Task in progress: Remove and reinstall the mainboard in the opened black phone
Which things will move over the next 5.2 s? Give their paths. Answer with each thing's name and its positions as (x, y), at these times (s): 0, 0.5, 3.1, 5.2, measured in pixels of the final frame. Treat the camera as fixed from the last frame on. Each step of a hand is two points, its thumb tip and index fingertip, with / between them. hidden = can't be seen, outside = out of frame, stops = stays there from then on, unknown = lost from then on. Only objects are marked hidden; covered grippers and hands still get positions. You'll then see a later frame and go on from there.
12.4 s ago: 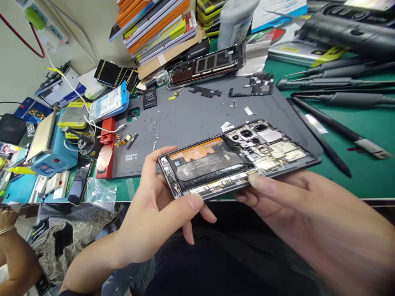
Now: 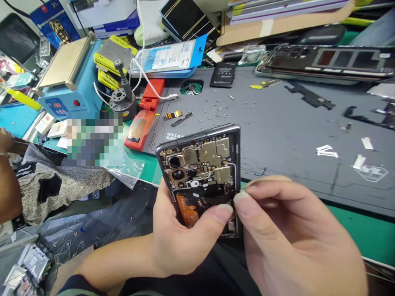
opened black phone: (202, 181) (201, 183) (235, 203) (246, 209)
left hand: (238, 206)/(207, 178) (224, 196)/(210, 173) (227, 225)/(200, 197) (226, 229)/(206, 202)
right hand: (227, 192)/(238, 198) (220, 194)/(240, 194) (239, 221)/(243, 203) (230, 223)/(232, 210)

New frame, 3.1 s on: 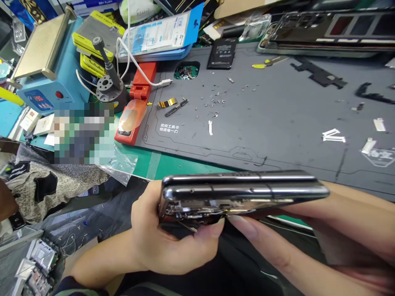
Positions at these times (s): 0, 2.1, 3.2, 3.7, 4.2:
opened black phone: (231, 200) (243, 206) (240, 205) (233, 202) (212, 181)
left hand: (223, 223)/(193, 195) (222, 227)/(199, 200) (219, 226)/(204, 204) (221, 221)/(195, 201) (217, 210)/(192, 189)
right hand: (236, 219)/(240, 200) (227, 220)/(228, 205) unknown

